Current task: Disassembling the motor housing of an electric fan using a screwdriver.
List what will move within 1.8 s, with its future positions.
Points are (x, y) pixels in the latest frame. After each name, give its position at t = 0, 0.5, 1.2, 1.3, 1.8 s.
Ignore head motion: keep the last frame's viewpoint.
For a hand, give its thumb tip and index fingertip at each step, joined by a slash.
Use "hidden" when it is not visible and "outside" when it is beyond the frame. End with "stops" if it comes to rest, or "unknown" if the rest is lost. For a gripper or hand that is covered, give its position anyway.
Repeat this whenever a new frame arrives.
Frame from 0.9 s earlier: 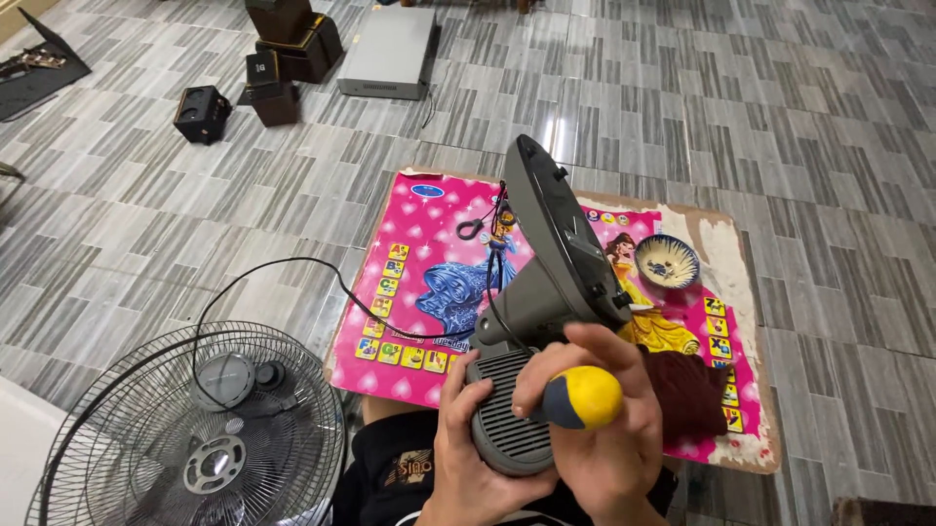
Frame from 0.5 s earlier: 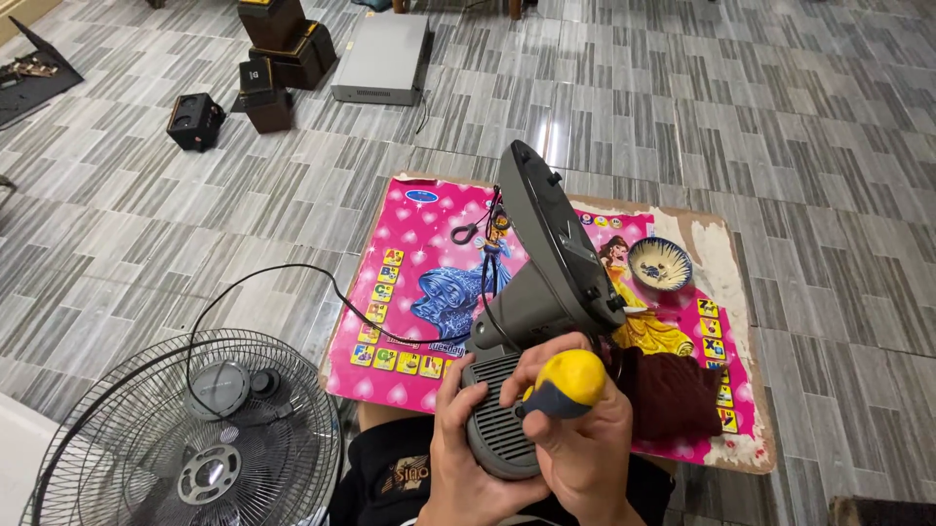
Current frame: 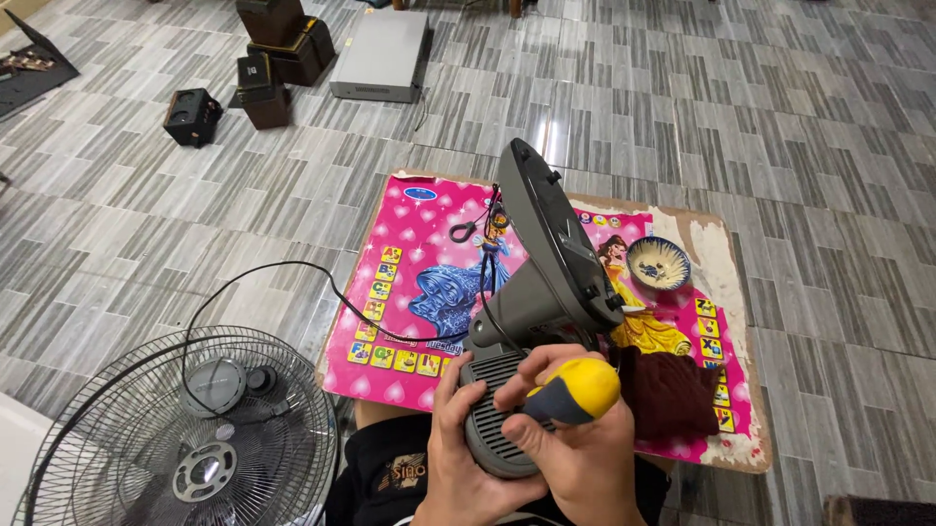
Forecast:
yellow and dark blue screwdriver: (572, 394) (553, 384) (559, 380) (569, 403) (552, 395)
right hand: (503, 428)/(536, 378) (511, 430)/(540, 364) (555, 402)/(569, 311) (568, 407)/(572, 306) (504, 428)/(543, 350)

